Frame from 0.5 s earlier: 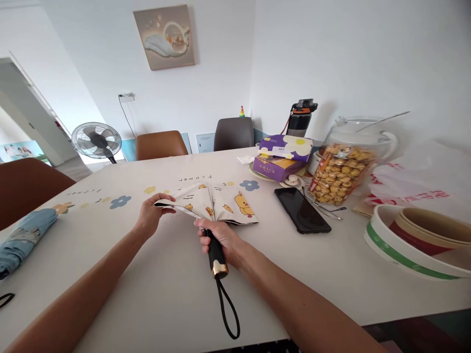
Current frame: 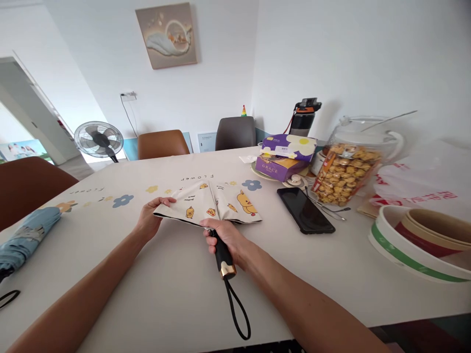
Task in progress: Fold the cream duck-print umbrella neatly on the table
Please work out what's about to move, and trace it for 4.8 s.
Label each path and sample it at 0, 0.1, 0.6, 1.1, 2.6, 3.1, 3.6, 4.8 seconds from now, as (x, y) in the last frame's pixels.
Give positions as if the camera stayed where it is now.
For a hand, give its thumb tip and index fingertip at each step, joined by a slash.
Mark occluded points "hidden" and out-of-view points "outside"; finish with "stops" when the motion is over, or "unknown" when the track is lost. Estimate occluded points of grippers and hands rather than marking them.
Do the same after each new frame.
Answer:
left hand: (171, 208)/(169, 207) (171, 211)/(169, 212) (192, 206)/(198, 199) (203, 185)/(199, 182) (222, 195)/(230, 190) (247, 202)/(252, 207) (181, 190)/(188, 181) (154, 201)/(160, 200)
right hand: (201, 222)/(208, 226) (201, 225)/(208, 227) (199, 232)/(206, 232) (199, 234)/(206, 236) (196, 226)/(200, 225) (201, 231)/(203, 224) (195, 224)/(200, 225) (203, 214)/(208, 218)

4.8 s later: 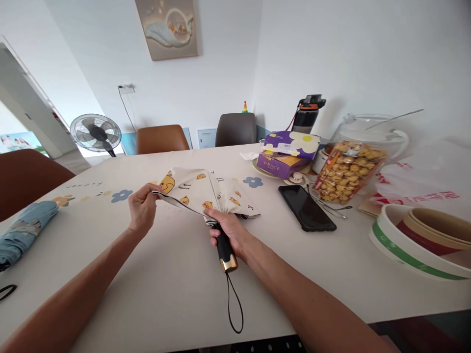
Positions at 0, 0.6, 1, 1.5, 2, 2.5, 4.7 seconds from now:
left hand: (155, 197)/(161, 196) (163, 197)/(170, 193) (180, 206)/(184, 198) (205, 188)/(204, 193) (190, 169)/(200, 175) (190, 170)/(202, 176) (159, 200)/(160, 196)
right hand: (206, 210)/(211, 215) (204, 222)/(210, 219) (201, 224)/(206, 220) (204, 226)/(206, 219) (197, 231)/(204, 230) (194, 222)/(190, 224) (212, 199)/(209, 215)

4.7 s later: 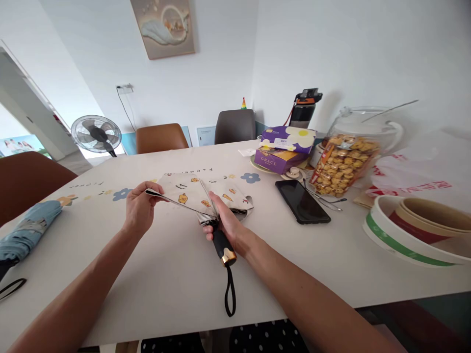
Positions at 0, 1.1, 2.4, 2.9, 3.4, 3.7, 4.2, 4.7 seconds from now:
cream duck-print umbrella: (207, 203) (215, 202) (204, 199) (211, 207) (215, 208) (213, 207) (205, 200) (207, 196)
left hand: (156, 196)/(158, 192) (205, 184)/(201, 178) (185, 167)/(198, 171) (233, 192)/(241, 186) (239, 186)/(244, 189) (190, 181)/(196, 174) (163, 191)/(164, 194) (162, 190)/(162, 196)
right hand: (208, 194)/(205, 210) (199, 221)/(204, 219) (188, 218)/(195, 219) (193, 218)/(197, 218) (193, 221)/(199, 218) (193, 217)/(197, 217) (204, 199)/(205, 209) (205, 198)/(212, 208)

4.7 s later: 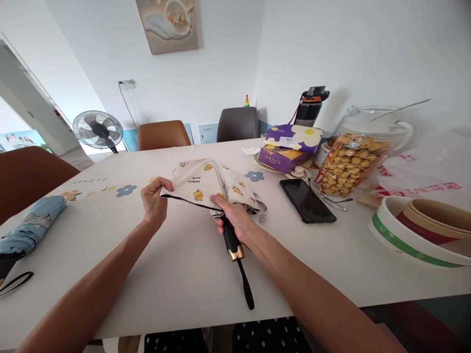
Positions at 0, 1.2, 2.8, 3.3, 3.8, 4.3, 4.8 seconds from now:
cream duck-print umbrella: (213, 194) (222, 197) (213, 194) (209, 197) (210, 197) (211, 198) (217, 193)
right hand: (211, 196)/(218, 206) (209, 211)/(216, 213) (205, 205)/(212, 214) (207, 200)/(205, 216) (203, 210)/(203, 214) (205, 206)/(207, 212) (206, 205)/(209, 209)

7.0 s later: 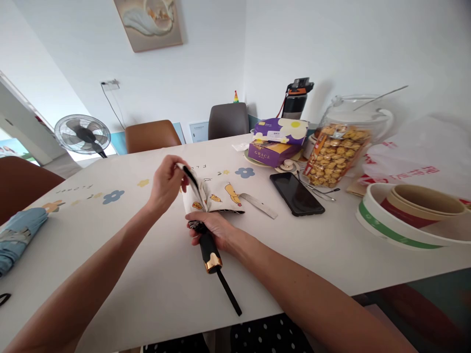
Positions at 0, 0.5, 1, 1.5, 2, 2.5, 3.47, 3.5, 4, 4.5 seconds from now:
cream duck-print umbrella: (204, 202) (199, 195) (202, 191) (196, 201) (194, 203) (200, 199) (194, 203) (195, 204) (198, 202) (202, 202)
left hand: (183, 173)/(189, 166) (156, 190)/(156, 188) (159, 189)/(163, 191) (163, 173)/(168, 183) (160, 179)/(160, 183) (190, 182)/(190, 179) (181, 176)/(192, 181) (182, 177)/(193, 182) (194, 189)/(195, 190) (193, 187)/(197, 190)
right hand: (186, 217)/(190, 219) (195, 200)/(200, 209) (198, 201)/(205, 207) (189, 214)/(197, 218) (188, 208)/(197, 217) (190, 219)/(197, 218) (179, 218)/(185, 221) (180, 218)/(187, 221) (184, 210)/(186, 213) (185, 211)/(189, 218)

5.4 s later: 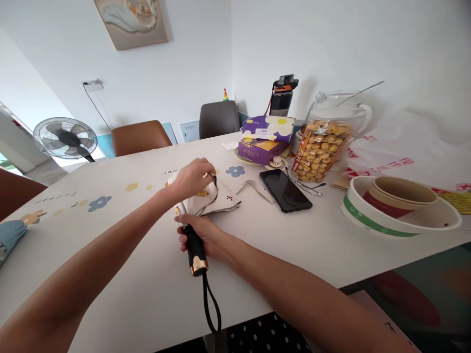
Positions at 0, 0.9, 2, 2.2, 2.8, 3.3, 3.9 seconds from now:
cream duck-print umbrella: (196, 205) (187, 201) (195, 198) (196, 199) (183, 196) (188, 205) (192, 207)
left hand: (207, 177)/(214, 179) (128, 206)/(127, 207) (185, 186)/(183, 179) (181, 172)/(180, 173) (163, 163)/(173, 163) (158, 172)/(160, 174) (221, 190)/(231, 190)
right hand: (177, 219)/(180, 221) (188, 196)/(187, 213) (183, 224)/(188, 221) (182, 226)/(187, 224) (168, 223)/(173, 222) (171, 221)/(175, 223) (175, 225)/(179, 225)

